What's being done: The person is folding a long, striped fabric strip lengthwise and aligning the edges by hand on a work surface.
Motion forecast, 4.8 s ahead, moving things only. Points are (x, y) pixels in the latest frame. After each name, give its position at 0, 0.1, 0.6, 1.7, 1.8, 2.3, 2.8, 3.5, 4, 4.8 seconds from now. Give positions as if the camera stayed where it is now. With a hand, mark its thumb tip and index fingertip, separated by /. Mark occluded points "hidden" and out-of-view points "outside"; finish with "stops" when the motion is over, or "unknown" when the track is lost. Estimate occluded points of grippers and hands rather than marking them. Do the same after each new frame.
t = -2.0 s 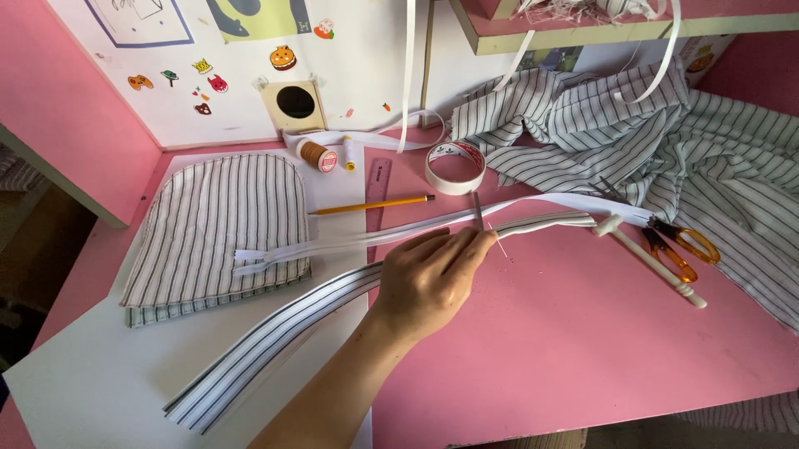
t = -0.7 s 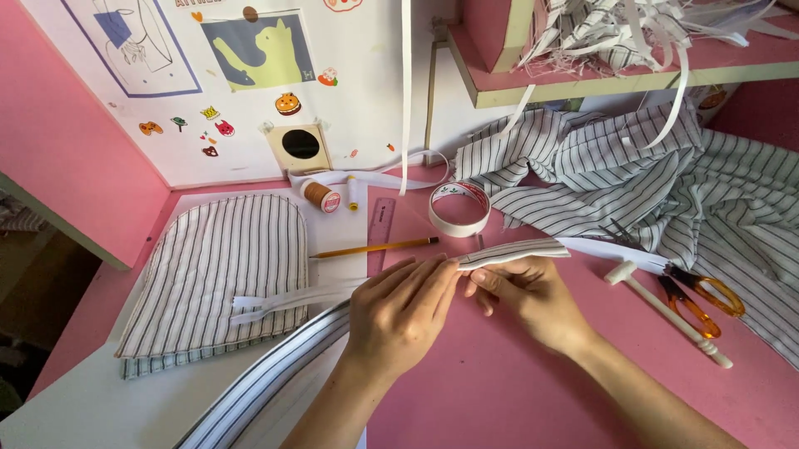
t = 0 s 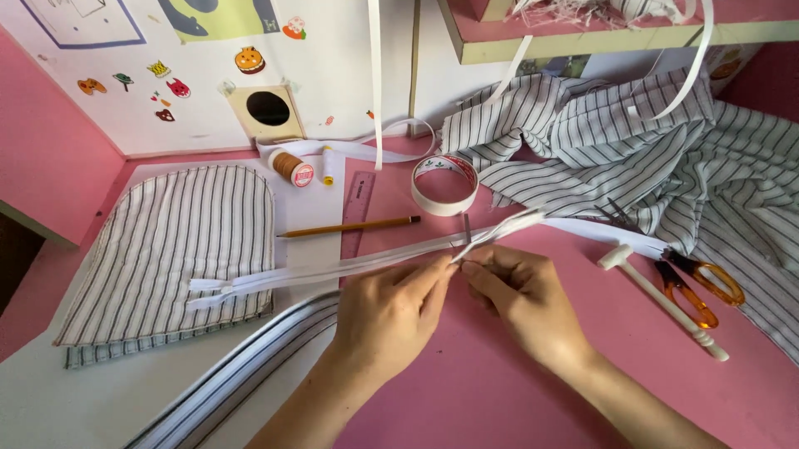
long striped fabric strip: (322, 318) (318, 317) (443, 282) (445, 281) (446, 282) (447, 283) (447, 285) (448, 285) (447, 286) (451, 294)
left hand: (449, 264)/(450, 262) (439, 263)/(445, 279) (427, 266)/(432, 293) (433, 259)/(423, 290) (434, 260)/(439, 272) (436, 261)/(447, 269) (439, 261)/(446, 276) (440, 258)/(433, 291) (440, 259)/(428, 295) (443, 266)/(440, 299)
right hand: (467, 267)/(452, 276) (464, 273)/(449, 279) (464, 285)/(446, 283) (468, 274)/(465, 271) (469, 275)/(465, 271) (468, 276)/(466, 271) (468, 278)/(467, 272) (467, 277)/(465, 271) (467, 277)/(465, 269) (477, 282)/(469, 283)

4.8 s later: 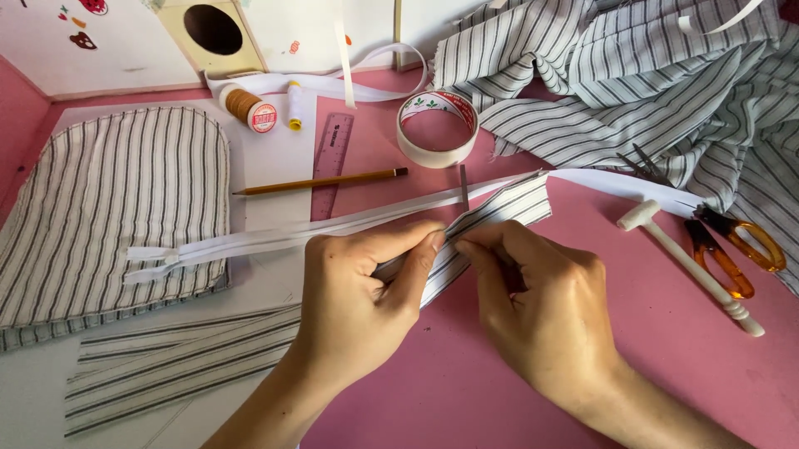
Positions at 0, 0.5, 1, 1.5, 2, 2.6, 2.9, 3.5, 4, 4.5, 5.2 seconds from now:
long striped fabric strip: (443, 266) (447, 263) (273, 305) (424, 253) (428, 255) stops
left hand: (432, 231)/(427, 275) (432, 245)/(425, 280) (401, 230)/(421, 234) (421, 215)/(434, 235) (422, 215)/(416, 259) (424, 220)/(441, 236) (425, 219)/(439, 242) (425, 220)/(439, 241) (425, 224)/(441, 230) (426, 222)/(443, 235) (424, 221)/(440, 237)
right hand: (477, 249)/(467, 250) (464, 251)/(461, 251) (453, 240)/(438, 242) (465, 246)/(453, 238) (466, 255)/(460, 238) (468, 256)/(462, 245) (467, 255)/(461, 244) (466, 256)/(457, 241) (467, 261)/(459, 242) (469, 254)/(458, 239) (470, 251)/(456, 239)

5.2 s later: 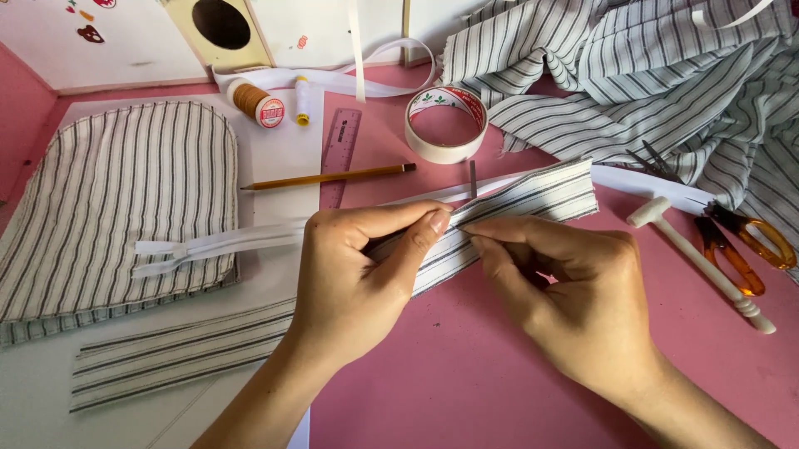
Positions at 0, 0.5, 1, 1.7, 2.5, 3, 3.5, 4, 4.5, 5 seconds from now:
long striped fabric strip: (444, 253) (447, 255) (320, 293) (445, 241) (450, 248) (449, 249) (448, 251) stops
left hand: (441, 214)/(456, 230) (441, 217)/(458, 235) (440, 251)/(462, 243) (441, 207)/(456, 207) (442, 209)/(451, 221) (441, 208)/(459, 223) (444, 210)/(462, 211) (445, 209)/(459, 235) (443, 209)/(437, 262) (444, 209)/(405, 278)
right hand: (484, 245)/(470, 233) (482, 249)/(469, 239) (491, 256)/(474, 257) (472, 231)/(471, 247) (481, 247)/(523, 241) (484, 249)/(491, 241) (481, 249)/(491, 239) (487, 245)/(496, 239) stops

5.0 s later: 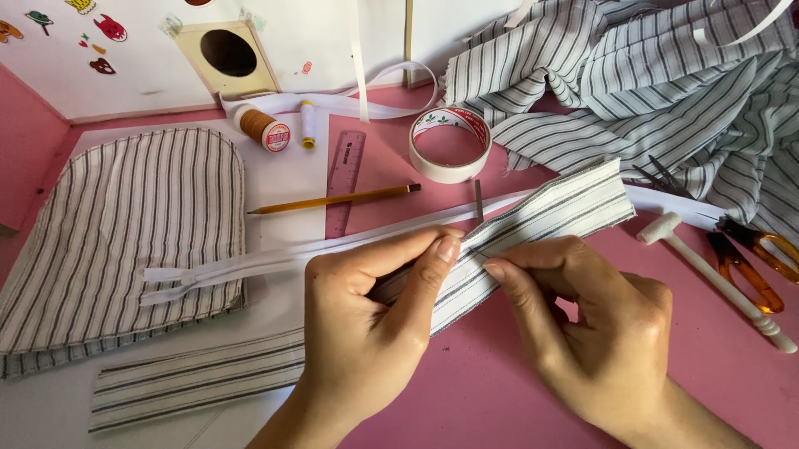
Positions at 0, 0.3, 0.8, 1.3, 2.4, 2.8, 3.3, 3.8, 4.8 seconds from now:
long striped fabric strip: (461, 282) (466, 284) (464, 281) (480, 261) (465, 296) (464, 271) (452, 259) (449, 266) (464, 260)
thin sewing needle: (482, 256) hidden hidden hidden hidden hidden hidden hidden (504, 250)
left hand: (451, 237)/(414, 307) (455, 246)/(472, 267) (458, 240)/(462, 273) (458, 234)/(464, 271) (504, 309)/(443, 339) (477, 287)/(474, 299) (470, 283)/(472, 245) (475, 282)/(469, 228) (474, 283)/(469, 227)
right hand: (494, 268)/(505, 265) (496, 266)/(502, 266) (493, 264)/(499, 263) (566, 211)/(566, 213) (537, 216)/(521, 221) (565, 200)/(554, 196) (498, 274)/(495, 264) (499, 271)/(501, 264) (519, 260)/(523, 260)

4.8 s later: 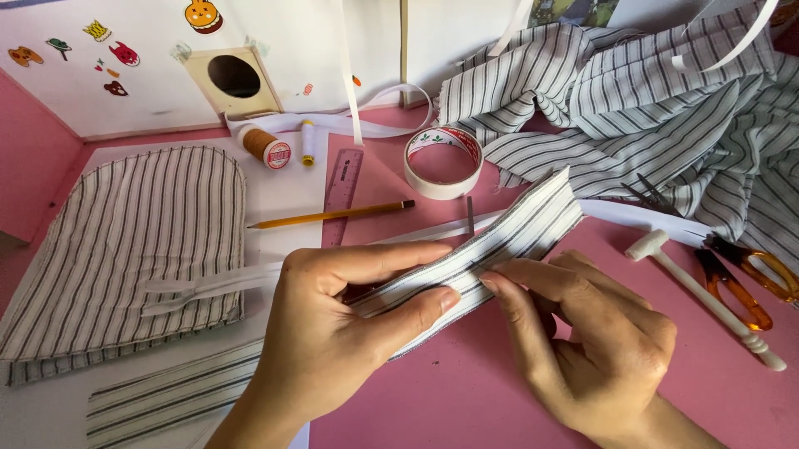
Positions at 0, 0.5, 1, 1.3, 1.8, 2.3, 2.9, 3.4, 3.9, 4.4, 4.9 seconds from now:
thin sewing needle: (481, 268) hidden hidden hidden hidden hidden hidden (464, 274) (466, 271) (473, 270) hidden
left hand: (453, 298)/(449, 246) (441, 283)/(462, 258) (449, 276)/(451, 243) (440, 269)/(443, 244) (437, 269)/(440, 246) (439, 272)/(443, 247) (441, 274)/(446, 251) (448, 282)/(455, 256) (443, 278)/(448, 258) stops
right hand: (494, 277)/(498, 277) (481, 277)/(487, 268) (480, 271)/(478, 263) (484, 272)/(474, 254) (486, 272)/(475, 255) (483, 274)/(475, 260) (485, 275)/(478, 265) (485, 286)/(478, 270) (484, 281)/(476, 272) (486, 284)/(485, 279) (484, 280)/(485, 283)

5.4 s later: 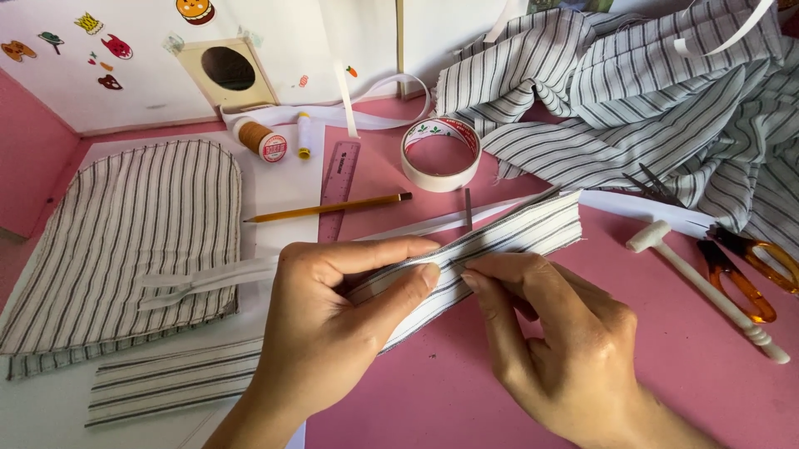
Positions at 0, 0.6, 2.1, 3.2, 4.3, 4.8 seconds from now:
long striped fabric strip: (444, 281) (443, 282) (421, 275) (441, 274) (435, 280) (430, 278)
left hand: (435, 271)/(444, 254) (435, 271)/(443, 257) (434, 269)/(455, 252) (434, 260)/(451, 246) (433, 254)/(438, 238) (426, 252)/(432, 234)
right hand: (482, 276)/(479, 276) (482, 276)/(478, 277) (484, 272)/(466, 251) (473, 256)/(464, 261) (476, 262)/(459, 257) (467, 269)/(459, 260)

